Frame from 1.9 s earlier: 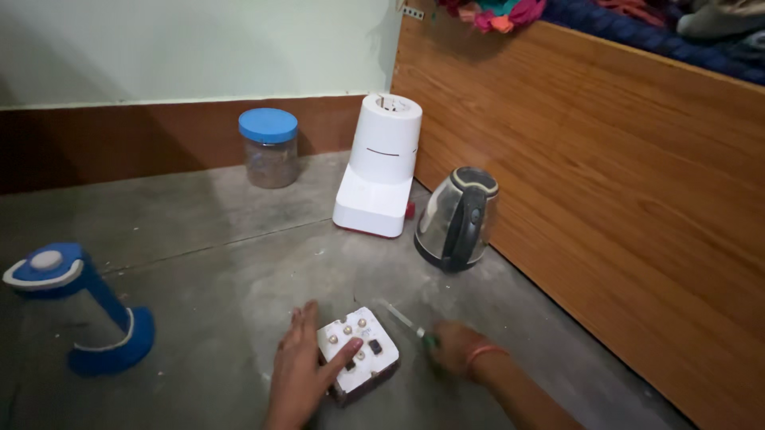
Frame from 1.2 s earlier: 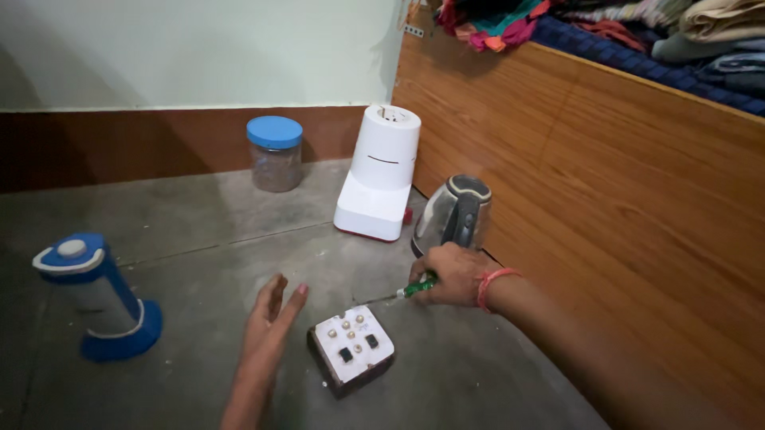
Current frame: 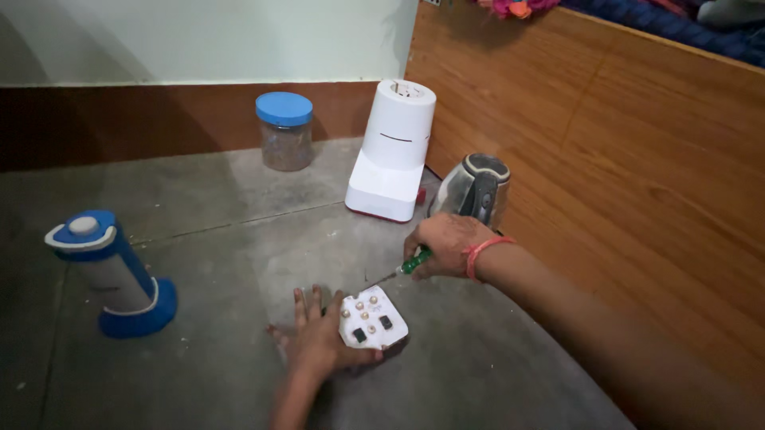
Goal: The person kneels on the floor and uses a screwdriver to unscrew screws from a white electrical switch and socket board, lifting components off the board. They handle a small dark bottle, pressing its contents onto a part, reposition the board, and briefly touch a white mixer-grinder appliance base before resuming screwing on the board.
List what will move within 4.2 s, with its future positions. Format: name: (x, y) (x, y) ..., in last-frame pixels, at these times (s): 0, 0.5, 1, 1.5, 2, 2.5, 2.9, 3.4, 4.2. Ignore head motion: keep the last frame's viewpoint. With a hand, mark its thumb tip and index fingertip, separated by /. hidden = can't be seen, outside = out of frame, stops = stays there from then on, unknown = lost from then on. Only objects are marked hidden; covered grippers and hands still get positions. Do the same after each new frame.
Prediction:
green-handled screwdriver: (402, 270) (395, 266) (386, 261) (379, 264) (379, 264) (380, 266) (371, 276) stops
right hand: (418, 280)/(414, 262) (411, 275)/(406, 249) (396, 265)/(396, 243) (388, 272)/(391, 242) (391, 272)/(392, 242) (390, 275)/(399, 244) (384, 273)/(404, 247) (380, 264)/(398, 241) (379, 271)/(402, 259)

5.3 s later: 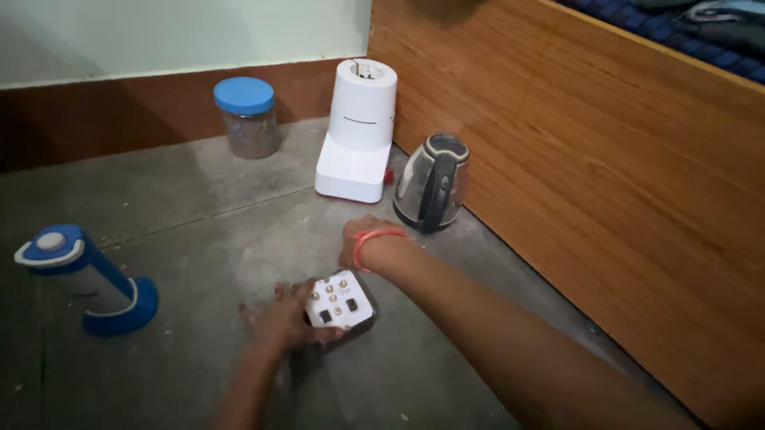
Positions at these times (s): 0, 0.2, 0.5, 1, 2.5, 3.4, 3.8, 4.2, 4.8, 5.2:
left hand: (340, 342)/(316, 281) (336, 343)/(308, 285) (345, 336)/(301, 279) (348, 340)/(303, 292) (344, 349)/(309, 299) (345, 351)/(310, 284) (346, 348)/(304, 276) (348, 352)/(311, 287) stops
right hand: (348, 265)/(361, 251) (344, 277)/(359, 254) (353, 277)/(360, 257) (356, 263)/(354, 247) (342, 266)/(348, 248) (344, 265)/(357, 248) (338, 279)/(341, 249) (336, 262)/(333, 247) (345, 270)/(360, 269) (350, 264)/(354, 254)

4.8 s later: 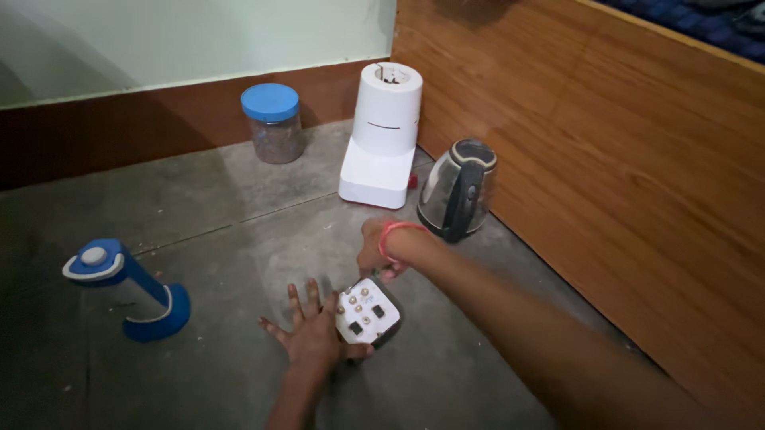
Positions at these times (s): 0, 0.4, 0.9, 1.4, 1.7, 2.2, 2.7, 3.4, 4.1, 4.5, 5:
right hand: (368, 276)/(383, 275) (373, 272)/(377, 262) (365, 266)/(371, 249) (359, 277)/(360, 261) (339, 277)/(342, 277) (341, 251)/(342, 246) (355, 268)/(350, 259) (358, 267)/(353, 254) (331, 277)/(326, 262) (356, 267)/(348, 260) (362, 272)/(353, 255)

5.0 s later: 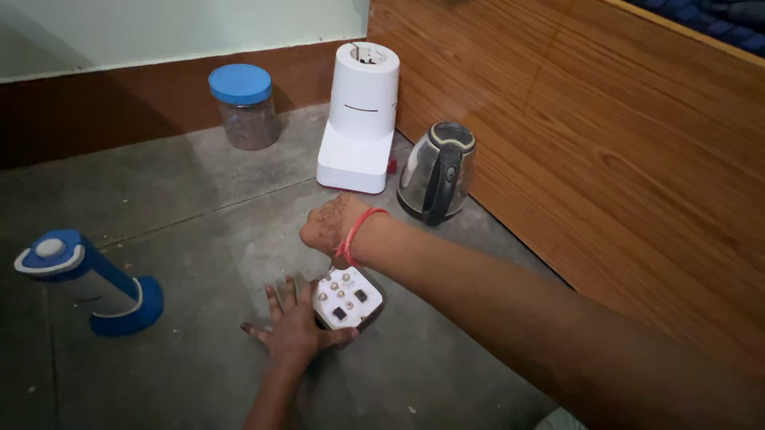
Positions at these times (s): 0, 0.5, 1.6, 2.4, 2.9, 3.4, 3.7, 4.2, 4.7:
left hand: (356, 341)/(308, 279) (357, 340)/(307, 280) (356, 339)/(309, 283) (356, 339)/(309, 285) (358, 340)/(311, 285) (358, 339)/(309, 282) (358, 340)/(311, 283) (361, 340)/(311, 283) (376, 324)/(303, 268)
right hand: (343, 258)/(334, 241) (345, 254)/(332, 238) (318, 248)/(307, 240) (340, 256)/(345, 253) (343, 261)/(344, 242) (337, 261)/(333, 254) (326, 260)/(313, 248) (317, 238)/(322, 224) (328, 255)/(323, 249)

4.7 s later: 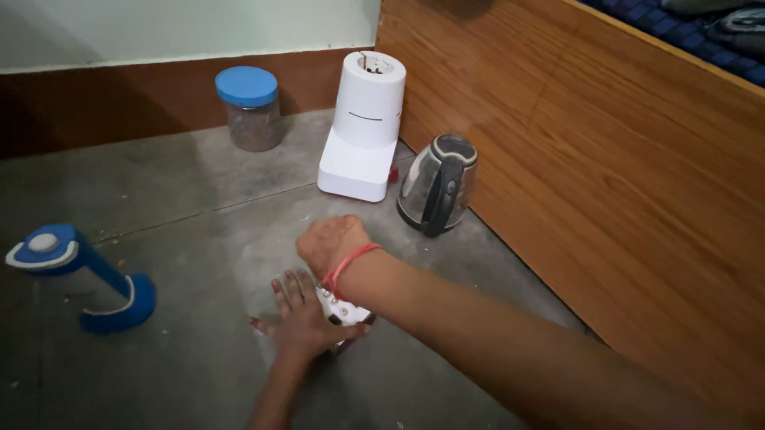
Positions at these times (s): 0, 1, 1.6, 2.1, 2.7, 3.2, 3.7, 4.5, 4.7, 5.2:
right hand: (324, 261)/(319, 255) (334, 264)/(332, 244) (348, 253)/(342, 244) (302, 262)/(303, 257) (303, 260)/(304, 238) (311, 271)/(309, 271) (340, 264)/(332, 259) (334, 265)/(324, 263) (332, 261)/(323, 263) (336, 261)/(328, 258)

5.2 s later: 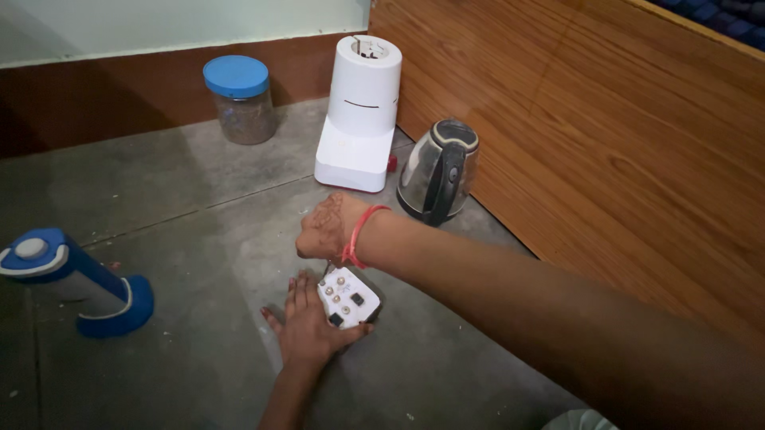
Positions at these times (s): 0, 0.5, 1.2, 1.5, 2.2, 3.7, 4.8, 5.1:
white switch and socket board: (348, 297) (347, 300) (348, 297) (345, 301) hidden (343, 306) (307, 224) (284, 217)
green-handled screwdriver: (327, 266) hidden hidden hidden hidden hidden (391, 267) (389, 262)
left hand: (370, 332)/(306, 275) (370, 332)/(306, 276) (369, 325)/(307, 280) (369, 328)/(302, 281) (362, 325)/(313, 286) (372, 324)/(302, 281) (324, 251)/(275, 214) (303, 241)/(250, 213)
right hand: (338, 254)/(329, 252) (322, 254)/(314, 251) (320, 255)/(316, 236) (331, 256)/(323, 246) (288, 262)/(287, 251) (322, 268)/(318, 254) (395, 290)/(399, 267) (395, 286)/(399, 259)

